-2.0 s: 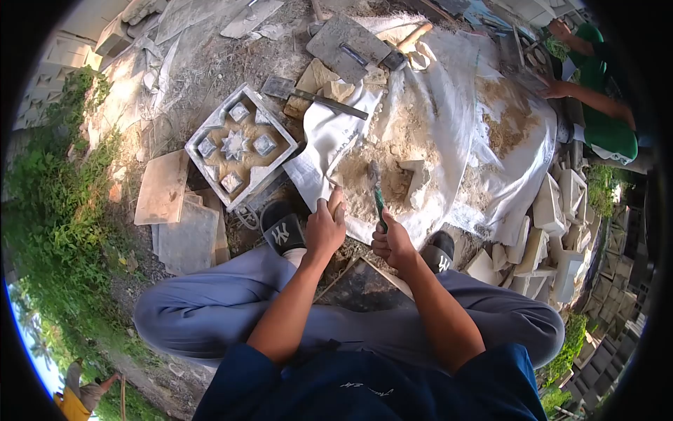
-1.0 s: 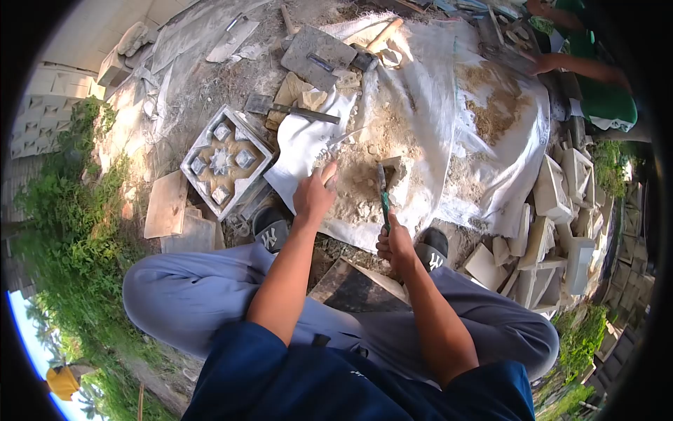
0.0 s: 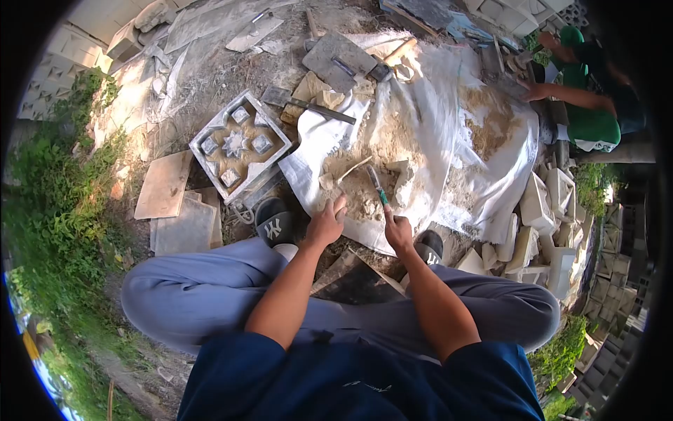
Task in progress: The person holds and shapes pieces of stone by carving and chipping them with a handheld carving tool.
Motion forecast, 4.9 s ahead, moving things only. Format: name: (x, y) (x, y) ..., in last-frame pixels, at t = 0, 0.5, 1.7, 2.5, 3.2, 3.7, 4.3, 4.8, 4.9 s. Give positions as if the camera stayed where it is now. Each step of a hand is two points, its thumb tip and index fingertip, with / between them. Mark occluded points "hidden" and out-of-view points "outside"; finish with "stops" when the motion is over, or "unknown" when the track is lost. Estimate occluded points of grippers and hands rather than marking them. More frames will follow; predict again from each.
green-handled chipping hammer: (380, 192) (369, 183) (377, 179) (373, 180) (369, 181) (373, 179) (369, 188) (368, 181) (376, 179)
right hand: (386, 207)/(390, 231) (377, 199)/(382, 225) (379, 198)/(381, 222) (378, 198)/(380, 224) (377, 195)/(379, 222) (377, 198)/(376, 223) (379, 202)/(381, 226) (377, 195)/(379, 223) (379, 198)/(377, 222)

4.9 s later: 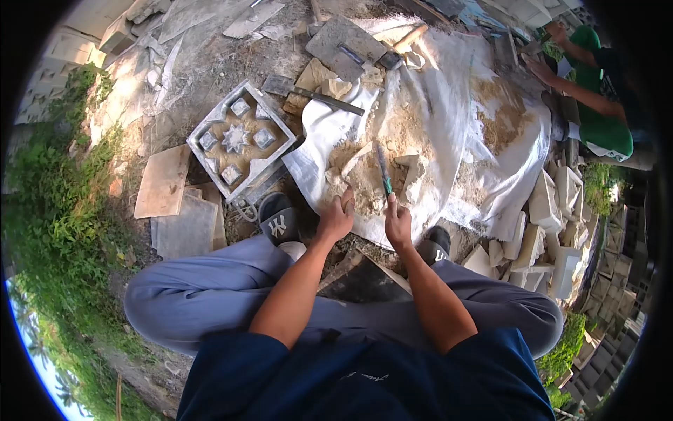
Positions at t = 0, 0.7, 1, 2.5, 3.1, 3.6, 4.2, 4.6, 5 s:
green-handled chipping hammer: (385, 175) (380, 177) (374, 183) (388, 214) (378, 241) (377, 192) (381, 196) (380, 193) (377, 188)
wooden-handled bent trowel: (346, 171) (345, 172) (346, 170) (346, 171) (346, 170) (340, 170) (339, 184) (335, 188) (335, 189)
left hand: (352, 201)/(342, 203) (352, 201)/(342, 204) (353, 200)/(342, 203) (352, 200)/(343, 205) (353, 199)/(346, 206) (353, 204)/(342, 204) (348, 214)/(335, 214) (350, 219)/(336, 222) (347, 219)/(335, 220)
right hand: (389, 196)/(386, 220) (388, 195)/(389, 221) (384, 197)/(389, 221) (393, 228)/(392, 251) (393, 248)/(402, 264) (388, 205)/(396, 226) (391, 210)/(395, 232) (387, 212)/(391, 233) (384, 208)/(389, 232)

